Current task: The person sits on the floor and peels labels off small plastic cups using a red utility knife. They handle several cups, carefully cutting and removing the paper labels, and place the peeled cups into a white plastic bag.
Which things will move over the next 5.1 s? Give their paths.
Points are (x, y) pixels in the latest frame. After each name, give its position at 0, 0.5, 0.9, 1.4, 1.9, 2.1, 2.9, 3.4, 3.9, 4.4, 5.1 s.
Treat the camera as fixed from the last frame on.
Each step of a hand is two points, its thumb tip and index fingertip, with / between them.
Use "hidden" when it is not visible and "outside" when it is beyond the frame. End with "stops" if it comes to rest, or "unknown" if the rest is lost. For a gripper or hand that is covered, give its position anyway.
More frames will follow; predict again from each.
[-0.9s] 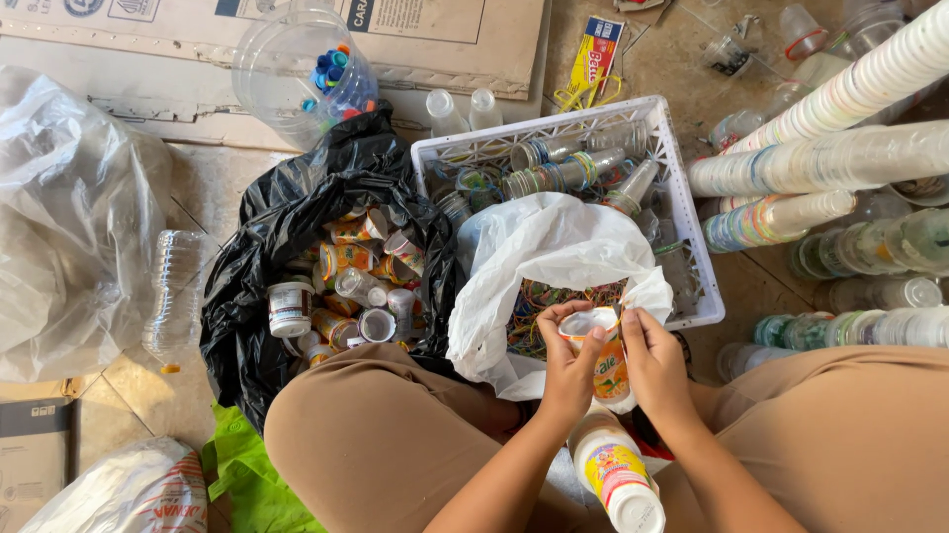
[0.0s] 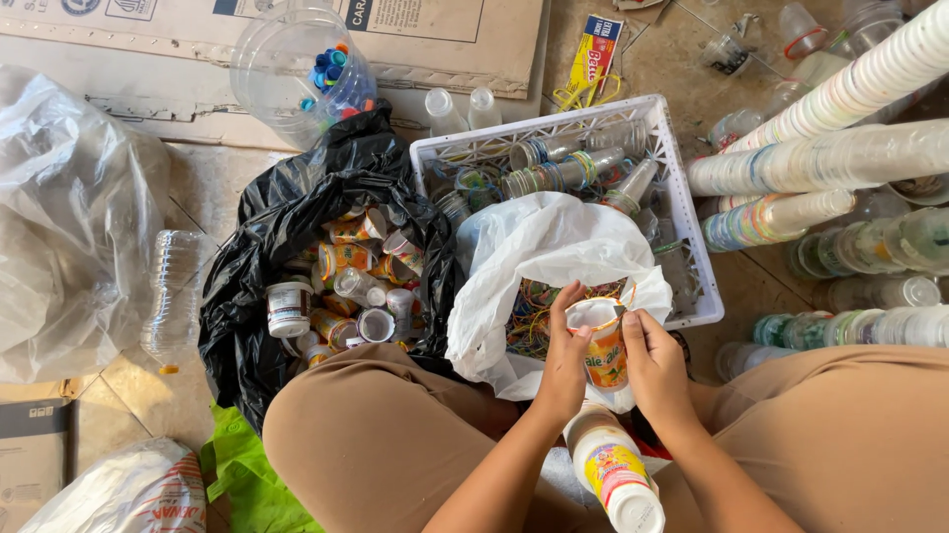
orange-labelled plastic cup: (601, 342) (604, 335) (596, 341) (603, 341) (600, 335) (594, 331) (604, 336) (602, 336) (552, 317) (532, 321) (582, 353)
red utility knife: (624, 326) (625, 322) (627, 325) (628, 324) (627, 326) (624, 326) (627, 321) (626, 318) (635, 302) (633, 336) (688, 399)
left hand: (588, 322)/(576, 281) (603, 328)/(580, 278) (611, 339)/(548, 280) (601, 334)/(574, 284) (604, 329)/(564, 281) (608, 329)/(560, 283) (614, 327)/(564, 290) (605, 328)/(557, 290) (555, 304)/(500, 284) (523, 296)/(478, 272) (555, 312)/(582, 232)
right hand: (628, 311)/(620, 348) (629, 312)/(621, 338) (634, 310)/(624, 344) (635, 306)/(626, 339) (631, 308)/(623, 344) (629, 308)/(623, 341) (632, 305)/(625, 338) (624, 310)/(619, 337) (626, 298)/(630, 332) (614, 352)/(641, 352) (636, 348)/(634, 319)

